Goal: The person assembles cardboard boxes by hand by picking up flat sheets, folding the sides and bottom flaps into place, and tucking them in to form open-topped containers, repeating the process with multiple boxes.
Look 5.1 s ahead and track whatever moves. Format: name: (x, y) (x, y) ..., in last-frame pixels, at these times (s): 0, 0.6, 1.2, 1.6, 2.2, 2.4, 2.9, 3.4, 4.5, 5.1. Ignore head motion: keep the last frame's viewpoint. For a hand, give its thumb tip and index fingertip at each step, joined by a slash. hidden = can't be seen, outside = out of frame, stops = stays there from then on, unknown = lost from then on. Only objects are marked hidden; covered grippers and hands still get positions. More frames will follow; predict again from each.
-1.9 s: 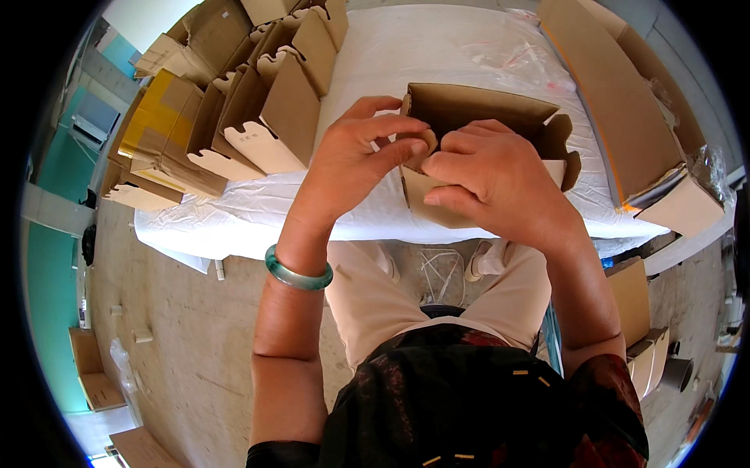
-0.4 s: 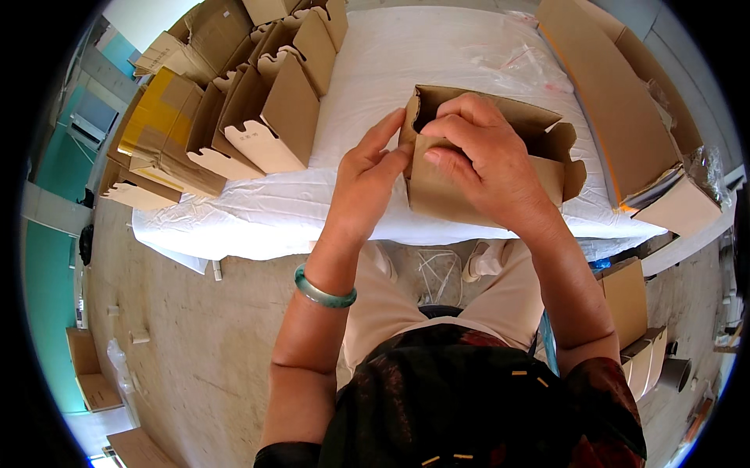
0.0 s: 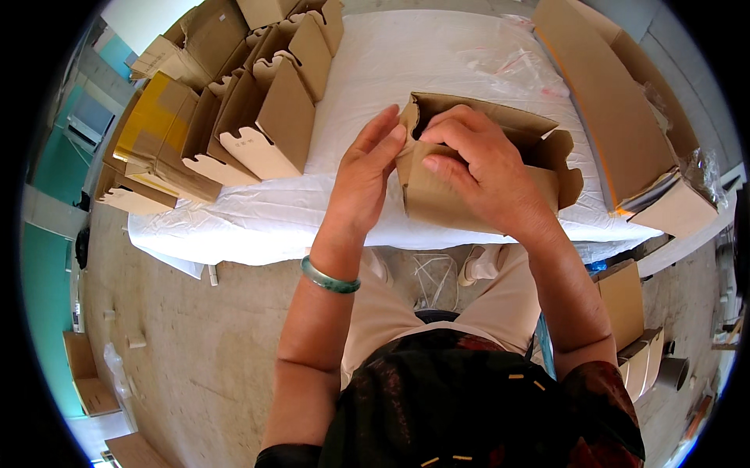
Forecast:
left hand: (399, 128)/(397, 108) (416, 133)/(404, 97) (435, 139)/(412, 101) (422, 127)/(404, 101) (404, 134)/(420, 87) (405, 130)/(418, 89) (437, 129)/(425, 87) (453, 143)/(423, 85) (424, 144)/(376, 78) (513, 204)/(515, 171)
right hand: (432, 162)/(435, 146) (434, 161)/(447, 147) (442, 144)/(442, 90) (440, 153)/(440, 99) (470, 164)/(486, 109) (565, 184)/(582, 157) (549, 195)/(560, 156) (546, 192)/(548, 161) (549, 191)/(566, 152) (547, 192)/(565, 151)

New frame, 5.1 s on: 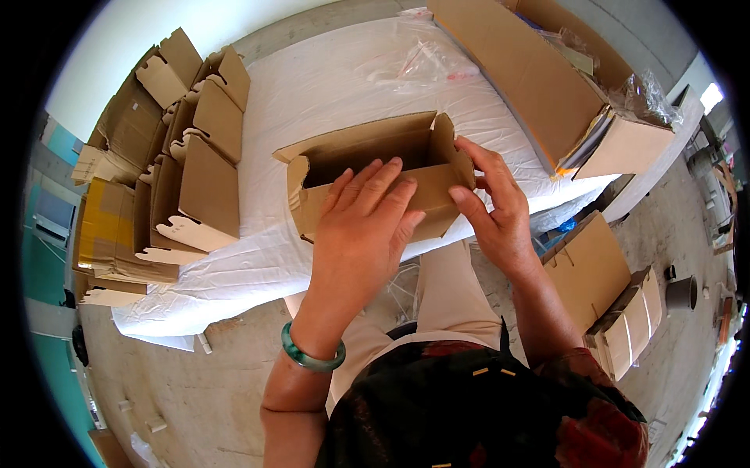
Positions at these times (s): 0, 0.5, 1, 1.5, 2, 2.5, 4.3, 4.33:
small brown cardboard box: (381, 175) (374, 183) (369, 186) (368, 180) (370, 187) (372, 189) (374, 181) (376, 177)
left hand: (417, 217)/(409, 182) (413, 224)/(412, 183) (417, 217)/(413, 179) (408, 218)/(410, 180) (393, 158)/(405, 119) (396, 168)/(413, 150) (436, 187)/(416, 181) (437, 185)/(417, 181)
right hand: (454, 190)/(460, 141) (456, 201)/(454, 153) (445, 203)/(433, 172) (441, 192)/(437, 162) (439, 184)/(436, 156) (452, 171)/(452, 139) (478, 180)/(452, 143) (478, 179)/(453, 143)

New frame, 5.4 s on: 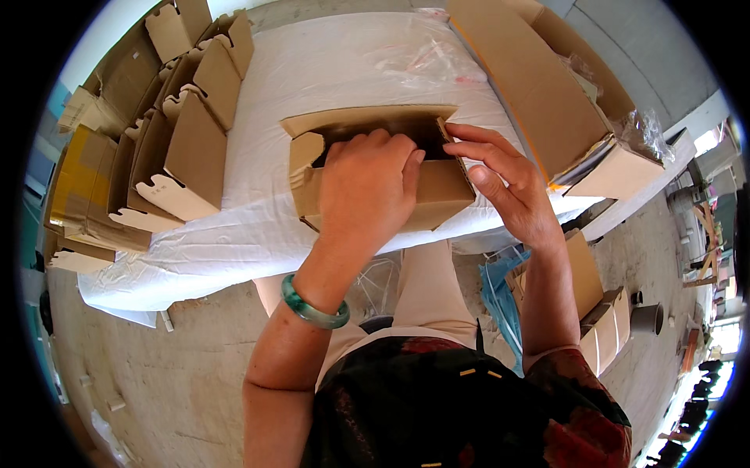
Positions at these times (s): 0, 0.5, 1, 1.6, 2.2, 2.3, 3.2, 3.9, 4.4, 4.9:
small brown cardboard box: (381, 167) (379, 166) (384, 178) (377, 182) (379, 180) (378, 181) (371, 181) (375, 181) (386, 178) (377, 179)
left hand: (413, 155)/(407, 156) (435, 183)/(430, 159) (439, 194)/(430, 165) (318, 169)/(301, 158) (320, 151)/(296, 147) (318, 154)/(297, 154) (301, 150)/(292, 142) (303, 148)/(291, 136) (313, 159)/(303, 136) (318, 159)/(314, 134)
right hand: (464, 174)/(450, 150) (450, 161)/(449, 146) (454, 131)/(447, 126) (389, 130)/(395, 127) (363, 126)/(352, 124) (354, 128)/(342, 122) (336, 129)/(331, 125) (340, 152)/(324, 145) (424, 139)/(412, 123) (400, 151)/(395, 123)

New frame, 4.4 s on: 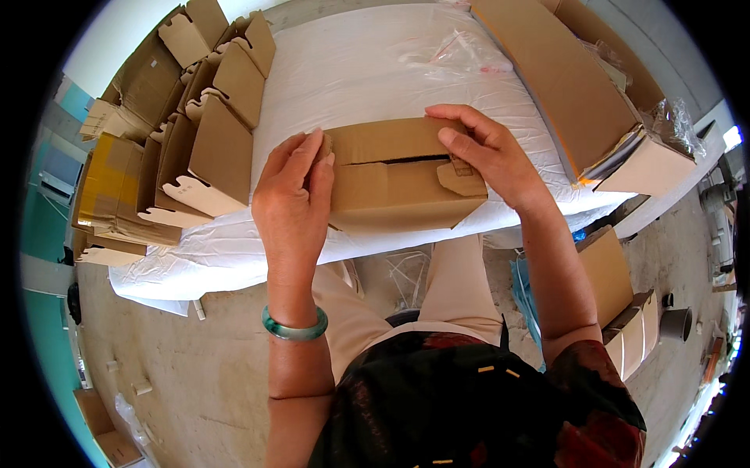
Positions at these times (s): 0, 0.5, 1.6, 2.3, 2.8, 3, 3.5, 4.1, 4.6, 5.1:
left hand: (330, 157)/(319, 134) (335, 156)/(331, 131) (333, 140)/(341, 122) (337, 155)/(330, 126) (346, 172)/(345, 133) (353, 183)/(343, 143) (386, 230)/(368, 184) (379, 233)/(368, 199) (378, 234)/(333, 155) (363, 240)/(312, 171)
right hand: (442, 132)/(430, 116) (419, 145)/(414, 117) (456, 130)/(443, 97) (466, 133)/(460, 94) (396, 228)/(376, 187) (401, 226)/(383, 193) (435, 215)/(425, 193) (441, 217)/(438, 199) (503, 203)/(477, 181) (495, 191)/(462, 177)

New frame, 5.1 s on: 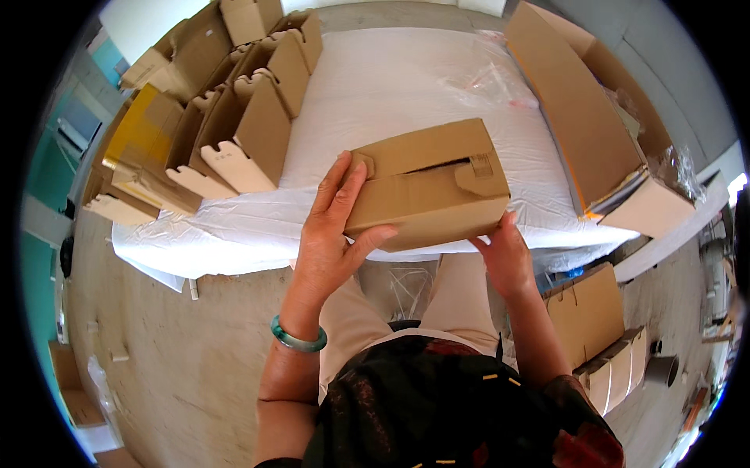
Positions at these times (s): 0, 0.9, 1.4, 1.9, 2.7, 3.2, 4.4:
small brown cardboard box: (427, 185) (451, 184) (450, 189) (438, 213) (407, 243) (404, 233) (397, 236)
left hand: (394, 232)/(359, 162) (356, 214)/(386, 245) (374, 226)/(400, 256) (337, 234)/(340, 199) (376, 190)/(359, 177) (378, 174)/(363, 163) (317, 156)/(323, 140)
right hand: (512, 209)/(483, 195) (530, 179)/(499, 161) (521, 175)/(497, 160) (498, 220)/(477, 201) (459, 289)/(461, 288) (390, 158)/(380, 151) (438, 140)/(408, 133)

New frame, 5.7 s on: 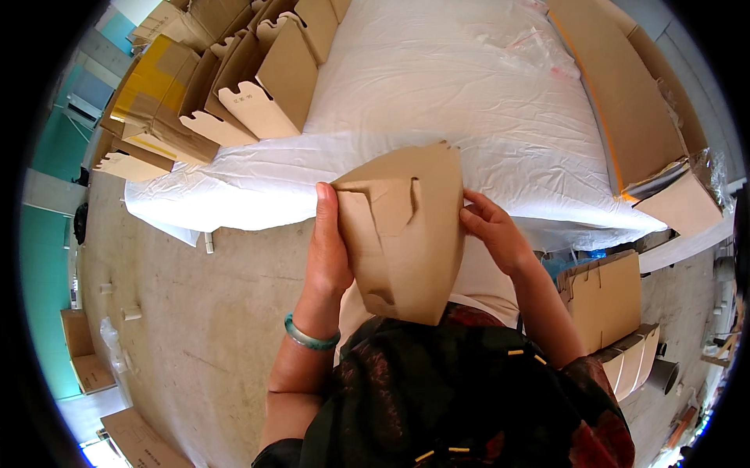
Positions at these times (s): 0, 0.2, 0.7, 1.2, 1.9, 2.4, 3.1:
small brown cardboard box: (400, 232) (420, 199) (479, 82) (515, 60) (501, 93) (459, 129) (456, 122)
left hand: (314, 183)/(363, 173) (300, 169)/(350, 153) (299, 168)/(336, 159) (388, 172)/(392, 162) (434, 227)/(440, 217) (354, 177)/(342, 151) (381, 140)/(384, 111)
right hand: (464, 208)/(455, 190) (502, 183)/(492, 172) (520, 112)/(512, 99) (541, 102)/(540, 90) (524, 127)/(522, 117) (478, 159)/(473, 129) (525, 186)/(525, 149)

